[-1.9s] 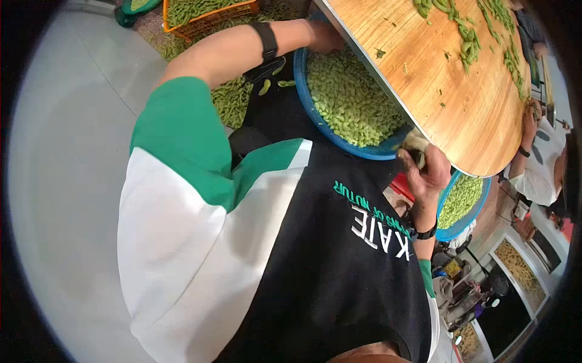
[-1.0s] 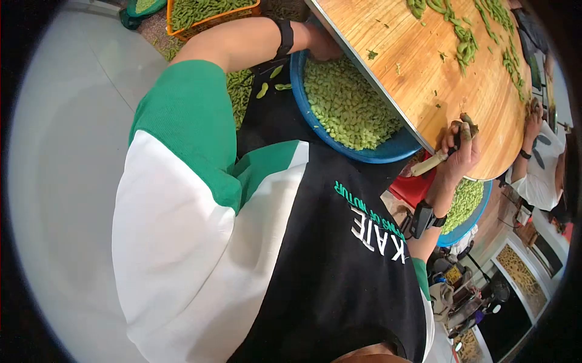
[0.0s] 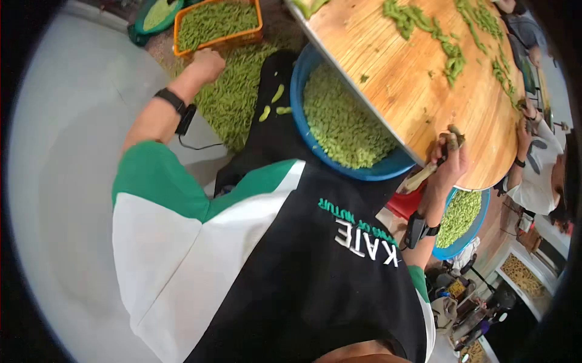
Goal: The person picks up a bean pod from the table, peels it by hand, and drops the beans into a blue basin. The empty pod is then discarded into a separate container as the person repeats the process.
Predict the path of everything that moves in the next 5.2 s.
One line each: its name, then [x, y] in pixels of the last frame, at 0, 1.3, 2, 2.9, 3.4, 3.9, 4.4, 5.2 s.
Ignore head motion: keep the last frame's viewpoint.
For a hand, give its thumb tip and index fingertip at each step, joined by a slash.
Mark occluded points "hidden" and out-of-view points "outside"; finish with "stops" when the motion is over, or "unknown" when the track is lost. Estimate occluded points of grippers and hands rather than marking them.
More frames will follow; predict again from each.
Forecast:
small knife with cream handle: [434, 164] [431, 171] [436, 172] [427, 173] [425, 177] [420, 179] [436, 164] [418, 171]
green bean pod: hidden hidden [398, 6] [444, 120] [440, 126] [438, 125] [434, 135] [409, 150]
left hand: [225, 68]/[229, 63] [394, 54]/[391, 50] [388, 8]/[391, 5] [435, 123]/[434, 123] [430, 124]/[431, 123] [432, 128]/[430, 129] [424, 139]/[422, 136] [389, 144]/[396, 143]
right hand: [453, 137]/[451, 126] [450, 145]/[449, 123] [455, 146]/[456, 128] [449, 141]/[444, 116] [446, 142]/[441, 123] [441, 144]/[437, 121] [433, 143]/[447, 136] [409, 160]/[417, 165]

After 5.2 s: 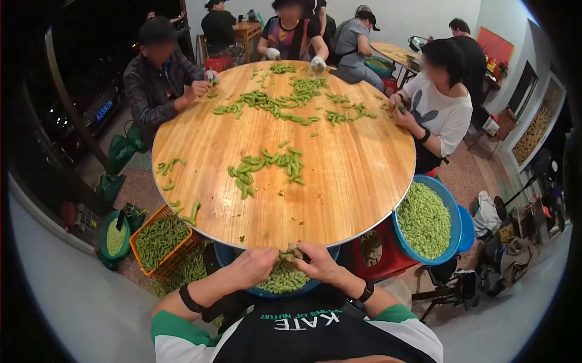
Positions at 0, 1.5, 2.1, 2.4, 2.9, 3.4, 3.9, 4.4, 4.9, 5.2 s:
small knife with cream handle: [305, 259] [303, 270] [294, 271] [292, 271] [285, 272] [303, 264] [301, 257] [297, 262] stops
green bean pod: [286, 255] [284, 250] [281, 249] [280, 252] [191, 251] hidden hidden hidden hidden hidden
left hand: [270, 263]/[272, 259] [276, 258]/[271, 257] [274, 261]/[270, 257] [272, 266]/[267, 263] [186, 253]/[184, 249] [226, 171]/[228, 164] [244, 196]/[245, 195] [272, 228]/[274, 230] [277, 228]/[280, 228] [275, 229]/[280, 227]
right hand: [291, 260]/[300, 257] [287, 250]/[286, 253] [286, 254]/[284, 249] [287, 257]/[284, 249] [280, 272]/[273, 262] [290, 261]/[287, 254] [290, 235]/[281, 224] [287, 235]/[275, 225] [291, 237]/[279, 227] [290, 238]/[280, 226]

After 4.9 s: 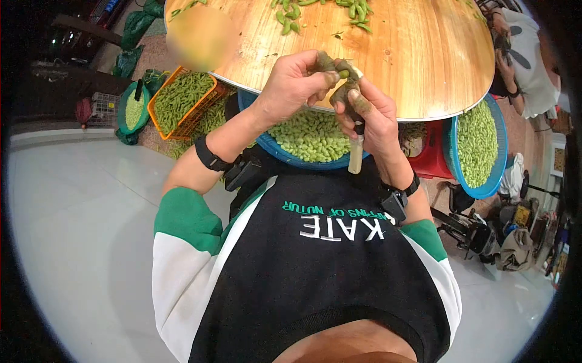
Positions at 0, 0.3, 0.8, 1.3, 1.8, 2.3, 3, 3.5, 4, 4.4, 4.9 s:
small knife with cream handle: [358, 134] [357, 132] [359, 139] [358, 142] [362, 124] [364, 130] [358, 134] [352, 138] [366, 143] [351, 155] [366, 142]
green bean pod: [342, 74] [340, 77] [340, 88] [339, 86] [337, 97] [339, 97] [341, 103] [335, 95] [193, 82] hidden hidden
left hand: [335, 75]/[338, 77] [332, 76]/[339, 74] [330, 88]/[329, 84] [334, 86]/[339, 88] [329, 100]/[331, 95] [321, 100]/[324, 96] [326, 100]/[325, 96] [326, 105]/[320, 103] [188, 85]/[190, 76] outside [292, 2]/outside
right hand: [355, 93]/[338, 75] [352, 95]/[339, 74] [351, 98]/[340, 90] [354, 100]/[339, 78] [349, 98]/[348, 91] [349, 104]/[346, 103] [347, 98]/[345, 102] [342, 98]/[339, 98] [357, 107]/[344, 103] [349, 115]/[336, 115] [370, 96]/[348, 88]

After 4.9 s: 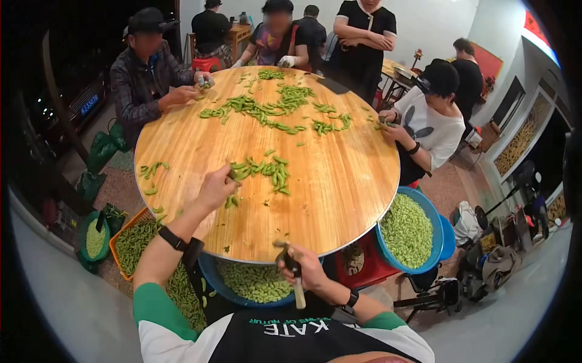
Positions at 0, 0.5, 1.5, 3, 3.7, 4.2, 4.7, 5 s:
small knife with cream handle: [296, 278] [291, 265] [295, 272] [293, 267] [296, 265] [293, 267] [292, 270] [294, 272]
green bean pod: [234, 175] [271, 227] [276, 233] [244, 284] hidden hidden hidden hidden
green bean pod: hidden hidden hidden hidden [239, 196] [276, 229] [273, 235] [274, 239]
left hand: [231, 183]/[232, 179] [266, 231]/[267, 233] [267, 241]/[268, 242] [232, 285]/[234, 282] [239, 200]/[239, 195] [270, 236]/[270, 230] [270, 240]/[268, 238] [268, 241]/[269, 239]
right hand: [291, 248]/[276, 245] [284, 234]/[273, 230] [289, 237]/[278, 239] [282, 269]/[280, 262] [288, 248]/[279, 235] [286, 238]/[276, 235] [283, 243]/[275, 243] [286, 246]/[277, 244]

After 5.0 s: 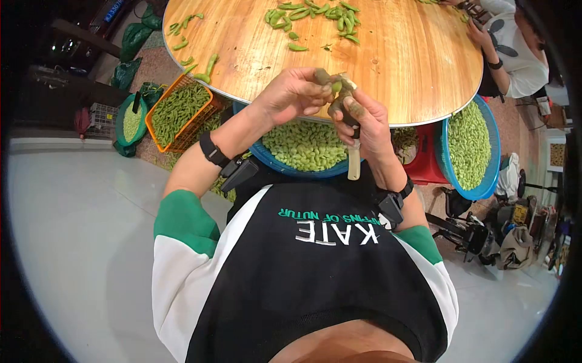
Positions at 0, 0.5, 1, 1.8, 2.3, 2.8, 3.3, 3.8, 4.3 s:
small knife with cream handle: [355, 139] [356, 149] [355, 144] [376, 97] [367, 115] [356, 136] [350, 138] [347, 136] [348, 130]
green bean pod: [336, 86] [337, 93] [336, 96] [283, 108] hidden hidden hidden hidden hidden
green bean pod: [297, 47] [297, 47] [297, 47] [297, 47] [301, 45] [302, 53] [329, 85] [327, 91] [330, 101]
left hand: [326, 88]/[329, 85] [327, 99]/[324, 93] [331, 95]/[336, 98] [278, 113]/[273, 110] [302, 48]/[296, 40] [294, 57]/[296, 52] [321, 87]/[324, 87] [317, 87]/[321, 91] [320, 104]/[322, 104]
right hand: [351, 99]/[338, 94] [354, 101]/[339, 92] [349, 113]/[339, 95] [351, 81]/[352, 71] [338, 55]/[341, 49] [333, 111]/[327, 91] [341, 101]/[328, 86] [335, 108]/[327, 91] [335, 110]/[333, 98]

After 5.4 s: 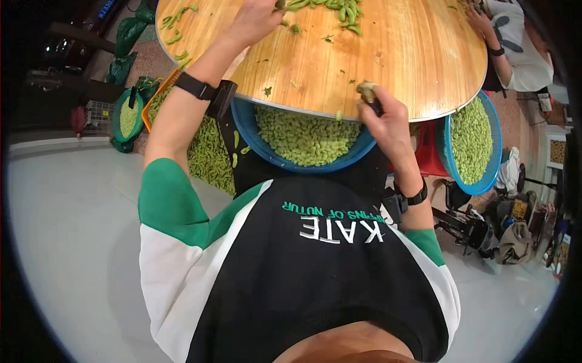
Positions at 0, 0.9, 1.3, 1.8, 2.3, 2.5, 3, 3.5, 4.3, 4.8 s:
small knife with cream handle: [377, 111] [353, 149] [354, 149] [358, 155] [351, 154] [349, 145] [356, 132] [355, 153] [348, 157] [349, 157]
green bean pod: [283, 8] [334, 90] [337, 94] [339, 100] [336, 92] [336, 93] [333, 109] [318, 105] [329, 109] [329, 108]
left hand: [282, 14]/[282, 7] [327, 102]/[327, 99] [327, 99]/[323, 100] [325, 107]/[326, 105] [322, 91]/[327, 101] [323, 95]/[327, 107] [328, 120]/[324, 121] [317, 104]/[322, 99] [322, 112]/[326, 109] [324, 110]/[329, 107]
right hand: [360, 105]/[361, 92] [346, 109]/[330, 90] [347, 110]/[332, 101] [356, 108]/[346, 110] [352, 106]/[335, 96] [344, 108]/[337, 98] [341, 113]/[340, 103] [339, 123]/[331, 109] [339, 122]/[325, 106] [339, 124]/[326, 108]

